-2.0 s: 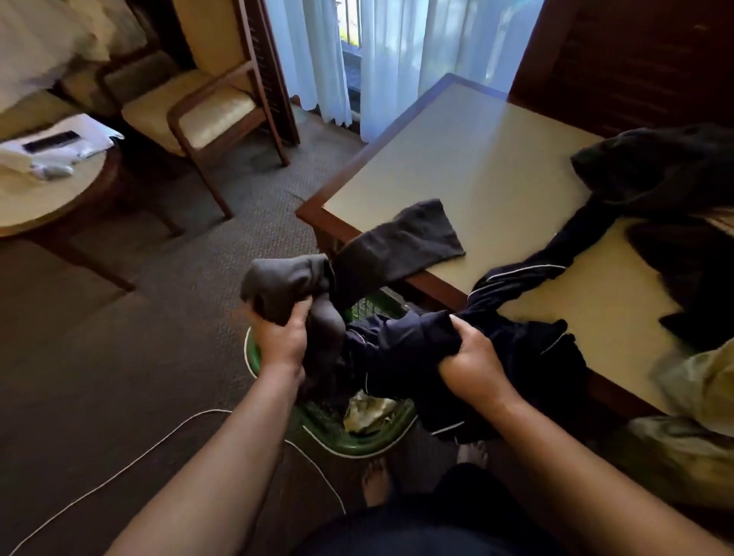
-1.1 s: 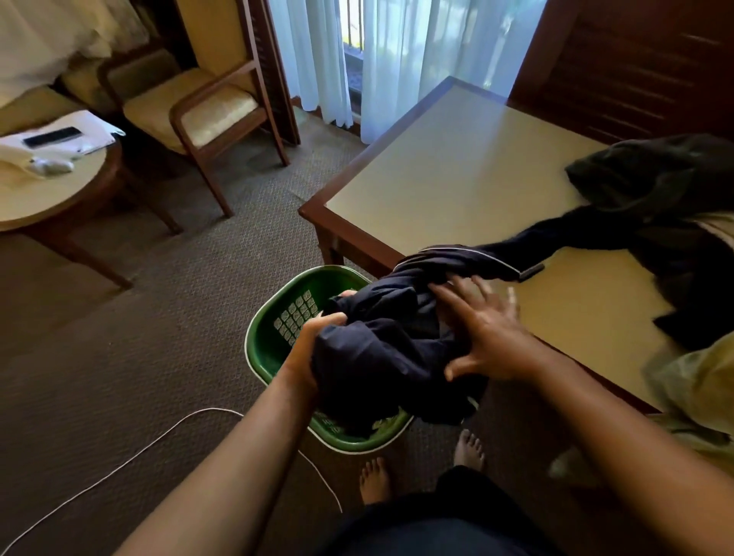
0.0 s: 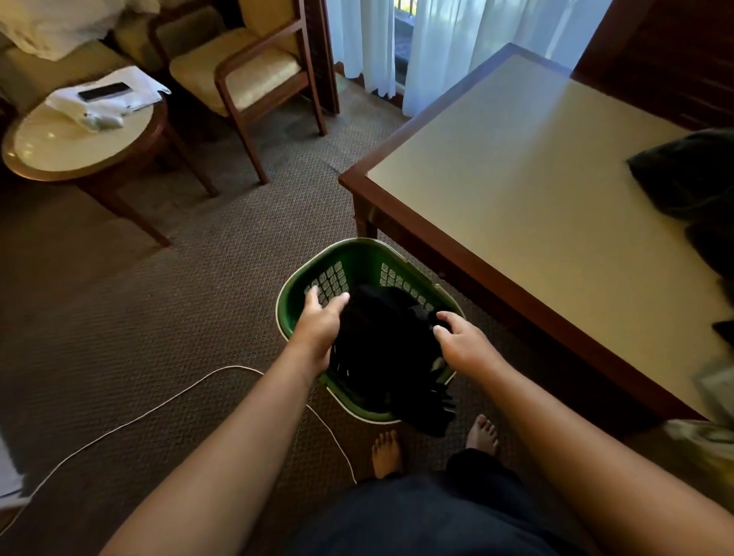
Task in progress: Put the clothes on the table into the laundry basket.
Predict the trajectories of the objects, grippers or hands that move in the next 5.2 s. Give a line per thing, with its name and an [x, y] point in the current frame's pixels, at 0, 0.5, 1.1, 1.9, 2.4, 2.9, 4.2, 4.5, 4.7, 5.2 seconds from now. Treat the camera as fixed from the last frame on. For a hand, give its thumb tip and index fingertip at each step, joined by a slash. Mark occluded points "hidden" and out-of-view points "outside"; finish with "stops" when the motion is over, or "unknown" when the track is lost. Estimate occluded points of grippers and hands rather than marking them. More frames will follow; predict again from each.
navy pants with white piping: [384, 350] [389, 344] [389, 342] [387, 324] [387, 324] [387, 324] hidden hidden hidden hidden
khaki pants with red trim: [709, 430] [709, 430] [709, 430] [709, 430] [709, 430] [709, 430] outside outside outside outside
left hand: [347, 294]/[319, 286] [393, 373]/[386, 351] [401, 394]/[382, 358] [377, 369]/[379, 349] [436, 337]/[441, 312] [621, 286]/[632, 260] outside outside unknown
right hand: [436, 323]/[438, 309] [428, 373]/[441, 358] [406, 369]/[399, 371] [421, 360]/[431, 345] [452, 346]/[451, 320] [635, 313]/[648, 282] outside outside unknown

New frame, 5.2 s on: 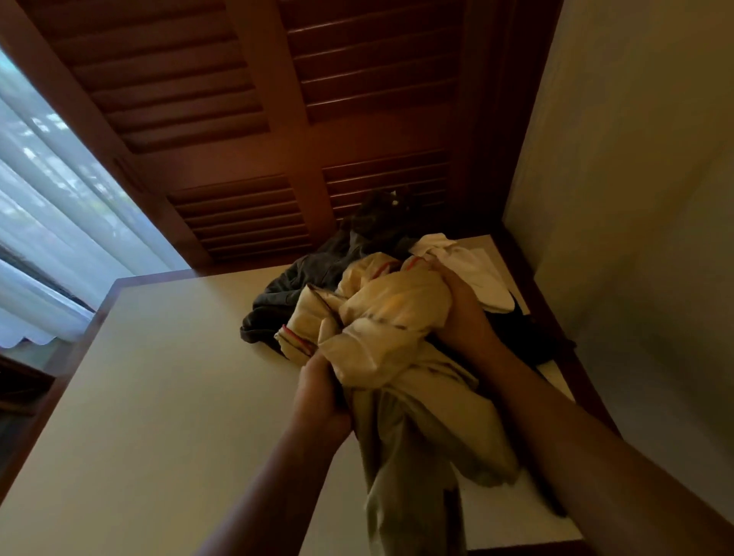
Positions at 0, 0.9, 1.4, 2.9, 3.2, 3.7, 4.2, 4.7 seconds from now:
khaki pants with red trim: [396, 361] [372, 372] [315, 399] outside outside outside outside outside
cream white cloth: [470, 269] [435, 249] [366, 245] outside outside outside stops
left hand: [348, 332]/[367, 332] [337, 339]/[313, 322] [251, 383]/[263, 368] outside outside outside outside outside
right hand: [421, 300]/[422, 266] [441, 260]/[441, 268] [426, 217]/[402, 204] outside outside outside outside outside

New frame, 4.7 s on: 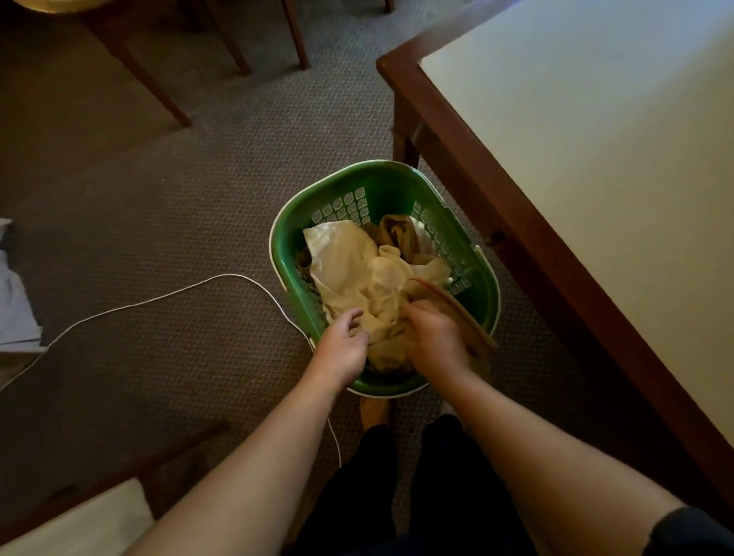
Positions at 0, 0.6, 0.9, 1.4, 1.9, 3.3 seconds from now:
khaki pants with red trim: [436, 310] [410, 324] [410, 324] [410, 324] [410, 324] hidden
left hand: [367, 324]/[366, 305] [381, 292]/[347, 244] [383, 292]/[359, 261] [389, 309]/[359, 269] [383, 322]/[375, 282] outside
right hand: [406, 326]/[396, 314] [382, 289]/[371, 250] [395, 298]/[377, 266] [397, 302]/[376, 268] [409, 322]/[396, 287] outside

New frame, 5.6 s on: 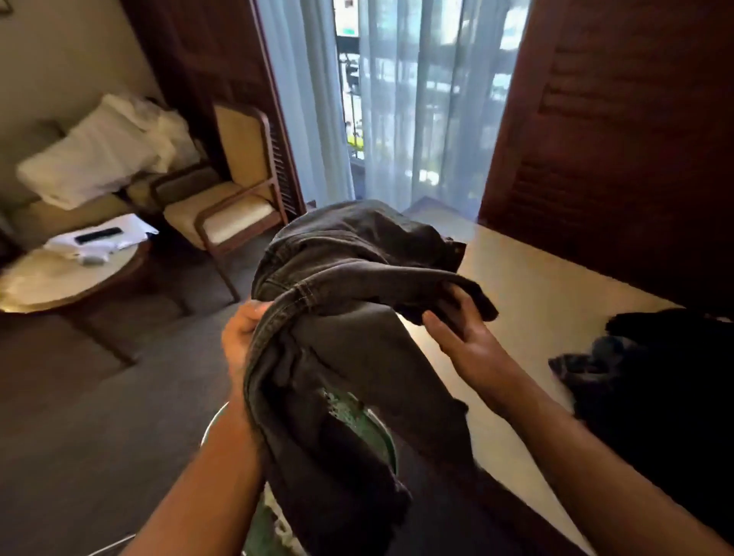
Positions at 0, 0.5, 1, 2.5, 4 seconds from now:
dark gray jeans: [350, 332] [273, 426] [305, 451] stops
black garment with thin piping: [671, 413] hidden hidden hidden outside
right hand: [427, 313]/[438, 280] [271, 385]/[281, 360] [312, 480]/[318, 462] [327, 509]/[333, 484] [718, 462]/outside

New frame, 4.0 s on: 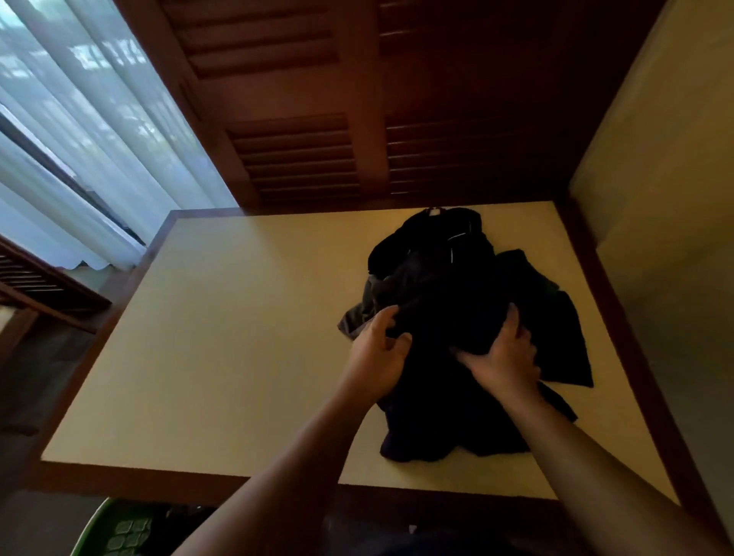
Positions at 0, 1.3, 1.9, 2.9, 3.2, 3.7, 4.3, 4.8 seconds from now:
black garment with thin piping: [447, 338] [430, 325] [423, 353] [330, 377] [198, 443] outside outside outside
teal garment: hidden [331, 328] [335, 340] [250, 418] [164, 513] outside outside outside
dark brown garment: hidden [489, 278] [489, 278] [436, 311] [336, 337] [148, 477] outside outside
left hand: [406, 333]/[396, 305] [341, 328]/[338, 321] [356, 343]/[368, 325] [249, 387]/[262, 387] [128, 480]/[141, 479] outside outside outside
right hand: [452, 350]/[510, 307] [445, 337]/[443, 340] [395, 310]/[393, 314] [394, 336]/[407, 332] [329, 341]/[338, 351] [102, 501]/[96, 519] outside outside

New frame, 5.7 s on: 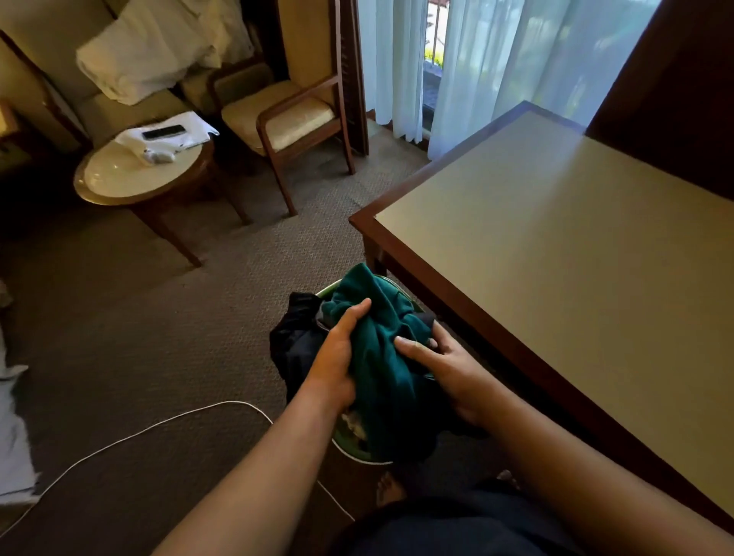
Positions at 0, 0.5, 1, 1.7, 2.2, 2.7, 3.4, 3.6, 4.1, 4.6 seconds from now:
black garment with thin piping: [296, 342] [296, 342] [296, 342] [290, 337] [320, 379] [319, 358] [318, 372] stops
teal garment: [384, 355] [366, 347] [361, 357] [361, 357] [361, 357] [361, 357] [361, 357] [361, 357] [361, 357] hidden
left hand: [374, 304]/[399, 312] [353, 307]/[335, 302] [328, 350]/[313, 339] [306, 362]/[288, 363] [337, 380]/[335, 370] [335, 392]/[311, 375] [375, 385]/[373, 367] [415, 404]/[413, 382] [377, 376]/[363, 362] [374, 399]/[349, 360]
right hand: [399, 345]/[399, 320] [394, 330]/[410, 302] [370, 356]/[373, 326] [304, 344]/[277, 329] [340, 362]/[335, 358] [324, 356]/[315, 351] [438, 390]/[431, 374] [454, 418]/[469, 390] [405, 385]/[398, 372] [379, 390]/[356, 349]

